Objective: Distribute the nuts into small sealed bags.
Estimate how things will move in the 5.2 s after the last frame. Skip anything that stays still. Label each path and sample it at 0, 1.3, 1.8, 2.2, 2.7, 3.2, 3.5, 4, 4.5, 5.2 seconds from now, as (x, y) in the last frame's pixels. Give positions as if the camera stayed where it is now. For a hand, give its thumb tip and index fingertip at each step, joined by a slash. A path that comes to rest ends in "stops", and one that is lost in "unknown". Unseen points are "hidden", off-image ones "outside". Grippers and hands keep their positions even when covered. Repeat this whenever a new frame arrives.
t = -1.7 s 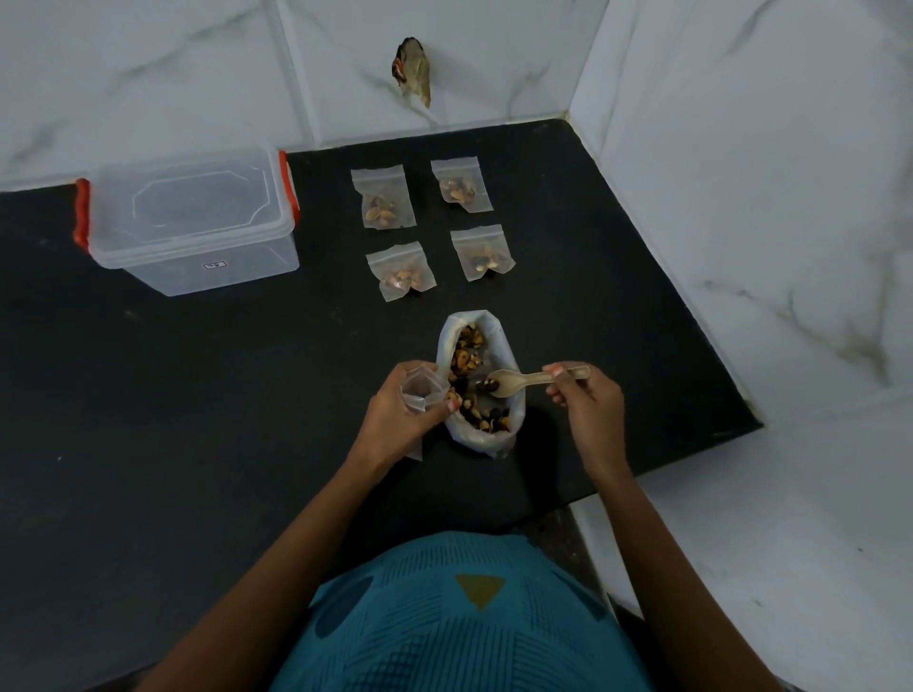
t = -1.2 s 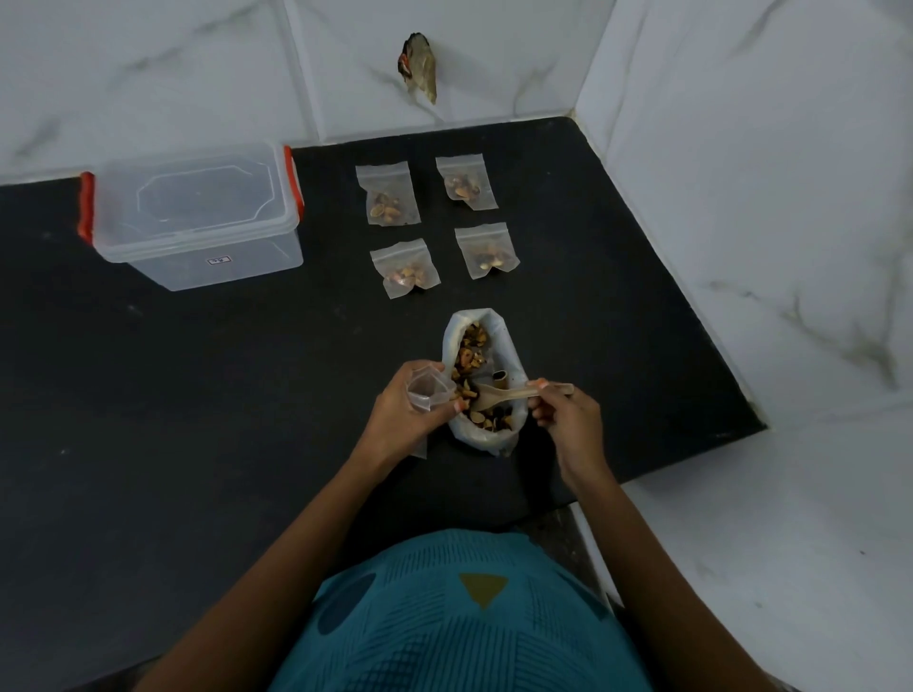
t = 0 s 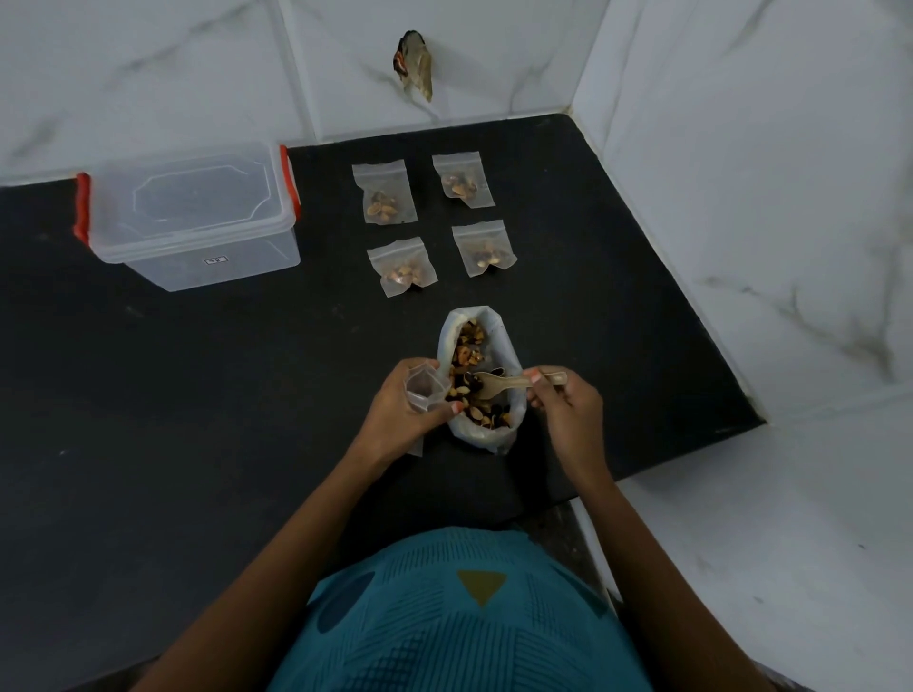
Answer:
wooden spoon: (515, 381) (517, 391) (517, 393) (538, 370) (485, 363) (477, 365) (477, 362) (538, 353) (496, 406) (492, 401)
small clear zip bag: (424, 395) (423, 395) (422, 395) (431, 383) (446, 365) (445, 364) (442, 366) (418, 372) (417, 403) (421, 405)
left hand: (459, 402)/(440, 359) (457, 404)/(437, 359) (456, 403)/(435, 358) (462, 401)/(440, 349) (483, 378)/(454, 330) (481, 372)/(456, 328) (484, 369)/(459, 328) (454, 384)/(430, 335) (447, 409)/(429, 370) (451, 409)/(433, 374)
right hand: (536, 373)/(523, 373) (544, 382)/(531, 380) (545, 388)/(532, 385) (572, 366)/(558, 362) (500, 354)/(486, 349) (490, 364)/(478, 352) (487, 362)/(475, 349) (566, 342)/(554, 338) (503, 398)/(495, 394) (506, 402)/(492, 398)

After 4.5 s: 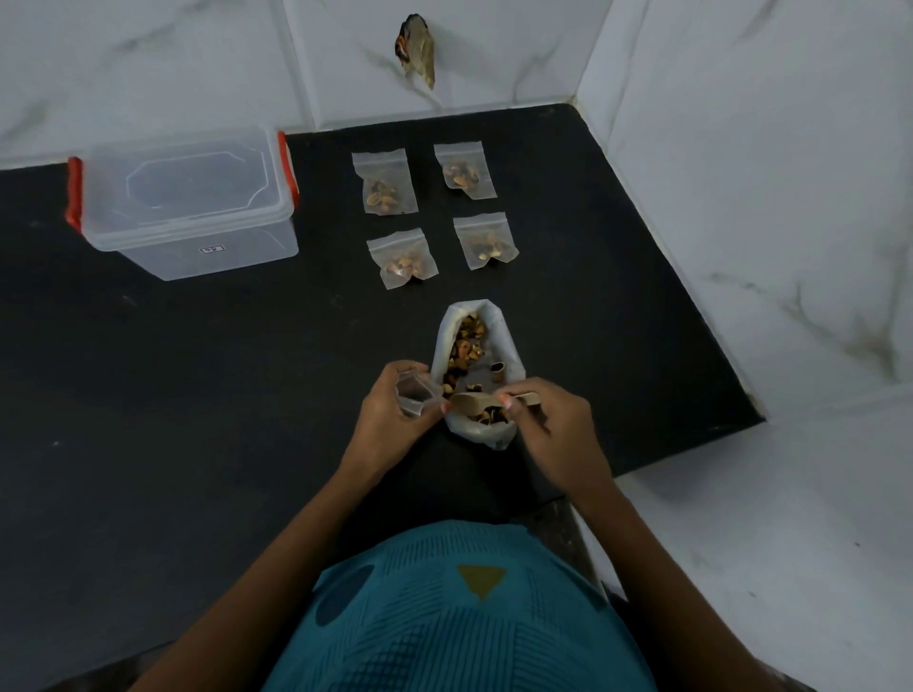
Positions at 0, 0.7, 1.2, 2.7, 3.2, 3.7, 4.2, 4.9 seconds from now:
wooden spoon: (496, 401) (493, 396) (499, 389) (525, 389) (542, 363) (480, 375) (477, 373) (533, 362)
small clear zip bag: (417, 397) (420, 399) (421, 398) (424, 398) (440, 379) (452, 365) (454, 372) (414, 377)
left hand: (447, 404)/(428, 364) (450, 404)/(433, 368) (452, 404)/(436, 368) (455, 407)/(440, 366) (473, 398)/(446, 343) (493, 380)/(462, 328) (490, 382)/(467, 339) (447, 386)/(426, 345)
right hand: (503, 394)/(495, 389) (506, 397)/(492, 393) (512, 388)/(502, 383) (552, 381)/(536, 380) (580, 353)/(564, 347) (481, 379)/(469, 366) (486, 370)/(473, 356) (550, 359)/(538, 350)

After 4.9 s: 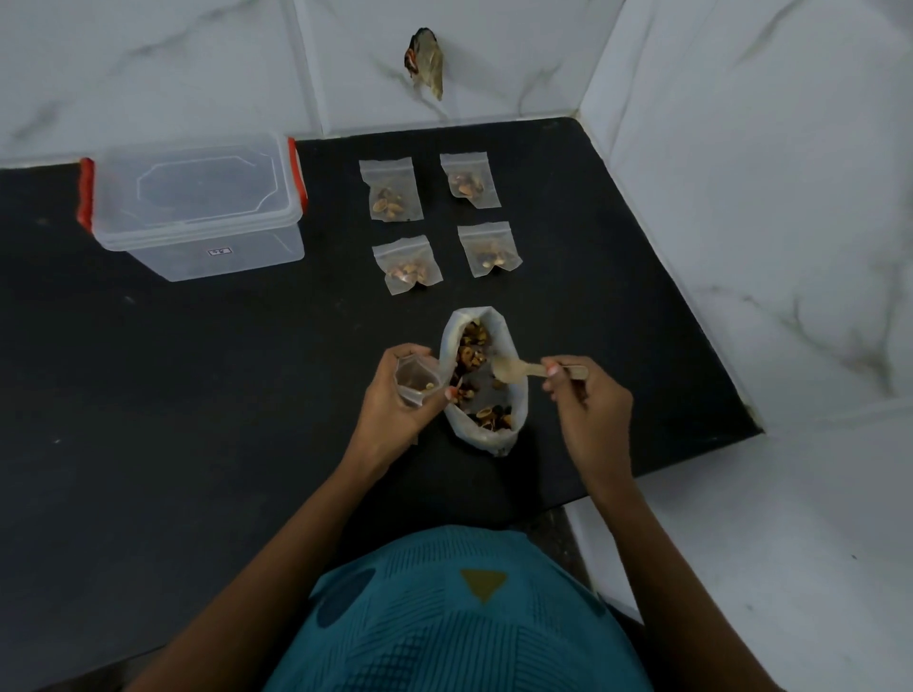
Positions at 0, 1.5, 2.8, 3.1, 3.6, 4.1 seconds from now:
wooden spoon: (536, 370) (535, 392) (511, 362) (490, 375) (550, 346) (508, 404)
small clear zip bag: (418, 382) (426, 401) (458, 372) (459, 377) (444, 375) (445, 380)
left hand: (451, 392)/(431, 351) (462, 407)/(443, 362) (490, 388)/(467, 329) (504, 386)/(480, 325) (471, 390)/(453, 328) (467, 399)/(456, 332)
right hand: (554, 367)/(542, 358) (562, 388)/(547, 385) (532, 363)/(513, 342) (509, 380)/(492, 359) (574, 342)/(569, 334) (520, 415)/(519, 410)

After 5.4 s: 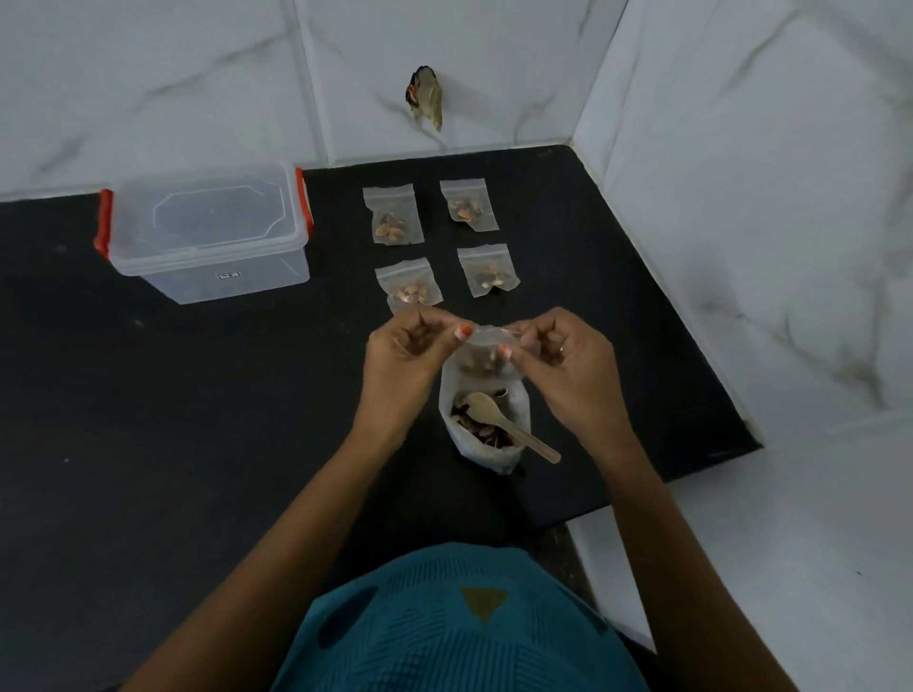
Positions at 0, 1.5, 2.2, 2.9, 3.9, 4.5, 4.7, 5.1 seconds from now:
small clear zip bag: (485, 357) (495, 358) (494, 366) (497, 357) (510, 345) (543, 301) (556, 271) (554, 219)
left hand: (460, 329)/(463, 324) (489, 334)/(491, 309) (490, 335)/(499, 320) (492, 334)/(496, 319) (499, 314)/(506, 299) (522, 256)/(534, 268) (542, 233)/(554, 241) (553, 206)/(538, 196)
right hand: (503, 352)/(516, 349) (517, 333)/(519, 313) (508, 338)/(504, 322) (518, 332)/(514, 319) (517, 311)/(515, 306) (565, 262)/(559, 262) (579, 238)/(572, 239) (575, 191)/(572, 195)

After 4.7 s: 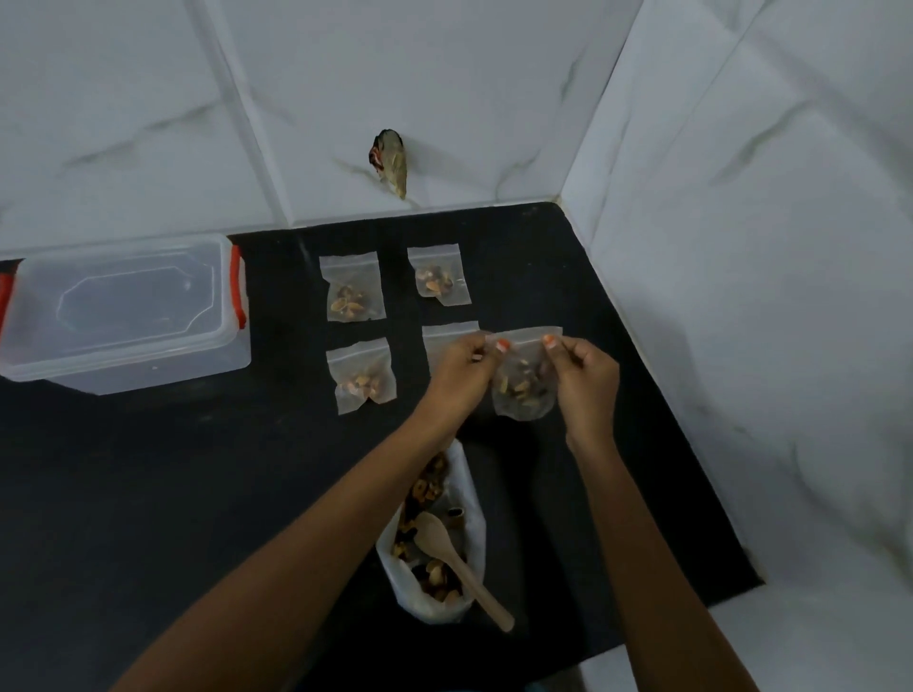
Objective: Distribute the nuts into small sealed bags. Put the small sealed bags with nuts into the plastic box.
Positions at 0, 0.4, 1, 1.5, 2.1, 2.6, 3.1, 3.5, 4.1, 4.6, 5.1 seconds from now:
small clear zip bag: (524, 374) (533, 295) (522, 276) stops
clear plastic box with red latches: (131, 331) (131, 331) (131, 331) (131, 331) (131, 331) (131, 331) (153, 335) (94, 438) (75, 619) stops
clear plastic lid: (120, 302) (120, 302) (120, 302) (120, 302) (120, 302) (120, 302) (129, 302) (68, 407) (60, 616) (65, 610) (65, 610)
left hand: (505, 338)/(519, 346) (529, 285)/(514, 271) (501, 273)/(493, 259) (483, 274)/(485, 254) (258, 322)/(225, 254) (35, 327)/outside (44, 328)/(5, 285) outside outside (125, 589)/(96, 499) (156, 583)/(126, 497)
right hand: (550, 338)/(544, 337) (555, 266)/(553, 268) (540, 249)/(548, 246) (538, 252)/(541, 245) (313, 293)/(340, 248) (173, 303)/(206, 245) (189, 298)/(225, 252) (155, 410)/(200, 346) (150, 617)/(197, 529) (189, 558)/(239, 500) (253, 544)/(231, 546)

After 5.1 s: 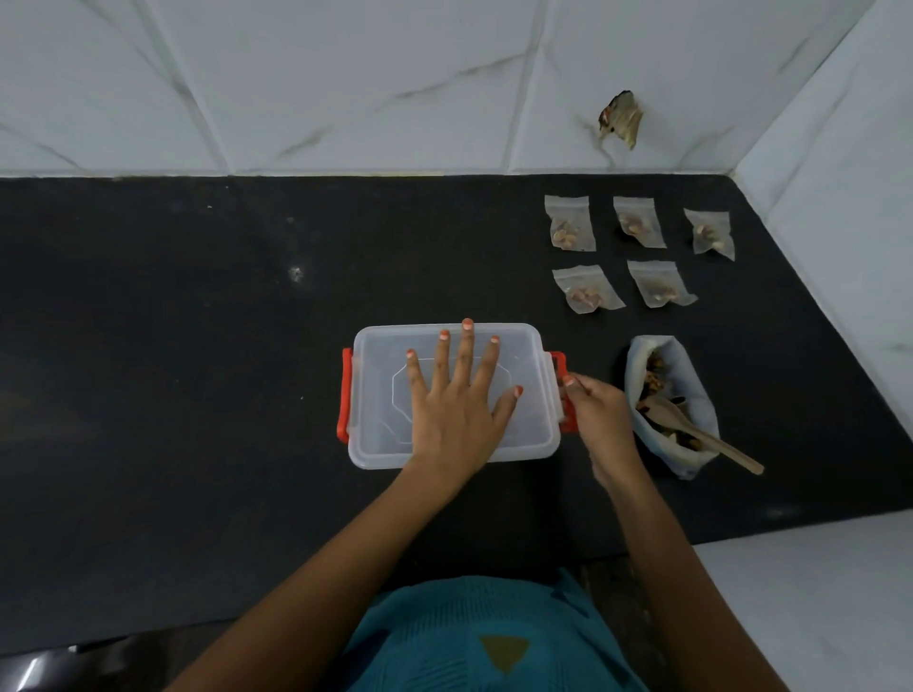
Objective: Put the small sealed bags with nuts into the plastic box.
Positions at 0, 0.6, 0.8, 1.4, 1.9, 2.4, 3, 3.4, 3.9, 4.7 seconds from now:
clear plastic lid: (454, 394) (454, 394) (454, 394) (454, 394) (454, 390) (455, 390) (456, 390) (450, 281) (437, 282) (441, 287)
left hand: (515, 385)/(492, 323) (355, 360)/(322, 327) (343, 368)/(354, 398) (350, 382)/(352, 367) (317, 325)/(389, 348) (327, 322)/(385, 336) (370, 375)/(351, 343) (365, 265)/(358, 258) (374, 276)/(366, 276) (505, 250)/(485, 206)
right hand: (565, 377)/(544, 379) (379, 378)/(400, 320) (366, 390)/(389, 323) (393, 350)/(399, 313) (383, 319)/(380, 314) (380, 317)/(377, 294) (548, 366)/(549, 333) (534, 260)/(539, 239) (497, 275)/(503, 260) (544, 250)/(559, 210)

